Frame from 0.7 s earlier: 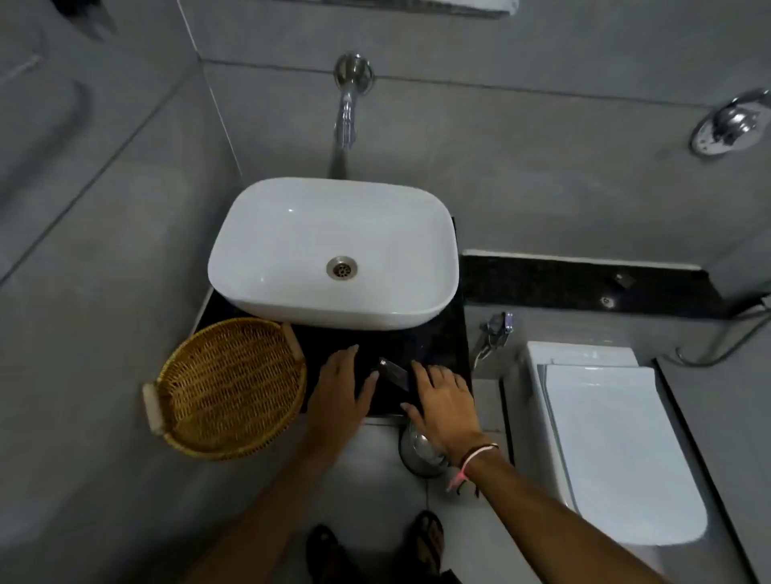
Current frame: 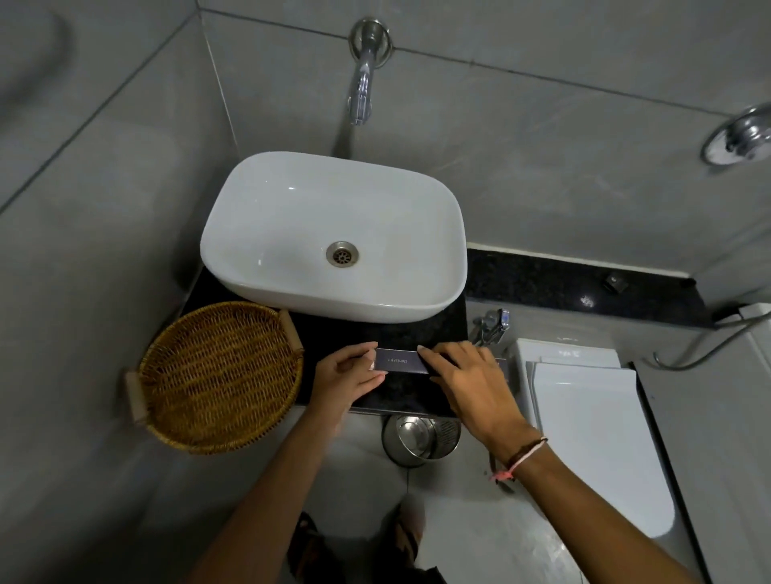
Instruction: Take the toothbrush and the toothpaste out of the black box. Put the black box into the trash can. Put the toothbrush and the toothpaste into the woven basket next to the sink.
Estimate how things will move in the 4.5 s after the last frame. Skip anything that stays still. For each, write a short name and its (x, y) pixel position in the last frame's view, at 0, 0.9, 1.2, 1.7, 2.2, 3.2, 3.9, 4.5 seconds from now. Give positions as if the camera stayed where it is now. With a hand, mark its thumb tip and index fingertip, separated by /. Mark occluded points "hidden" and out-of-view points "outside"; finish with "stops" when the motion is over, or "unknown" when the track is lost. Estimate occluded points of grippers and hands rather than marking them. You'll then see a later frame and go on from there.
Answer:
slim black box: (412, 361) (446, 318) (460, 350) (522, 421) (463, 433) (473, 418) hidden hidden
white toothbrush: hidden (379, 350) (383, 353) (424, 363) (464, 327) (473, 349) (300, 357) (231, 344)
small toothpaste tube: hidden (360, 359) (339, 357) (386, 363) (433, 334) (435, 351) (200, 285) (199, 358)
left hand: (371, 355)/(376, 347) (365, 345)/(370, 342) (356, 360)/(357, 345) (395, 373)/(395, 358) (445, 339)/(440, 323) (438, 349)/(447, 339) (217, 288)/(209, 283) (201, 358)/(187, 340)
right hand: (437, 381)/(426, 347) (455, 332)/(429, 312) (471, 360)/(454, 334) (547, 457)/(539, 427) (479, 448)/(476, 446) (490, 394)/(505, 362) (332, 383)/(325, 382) (245, 365)/(244, 367)

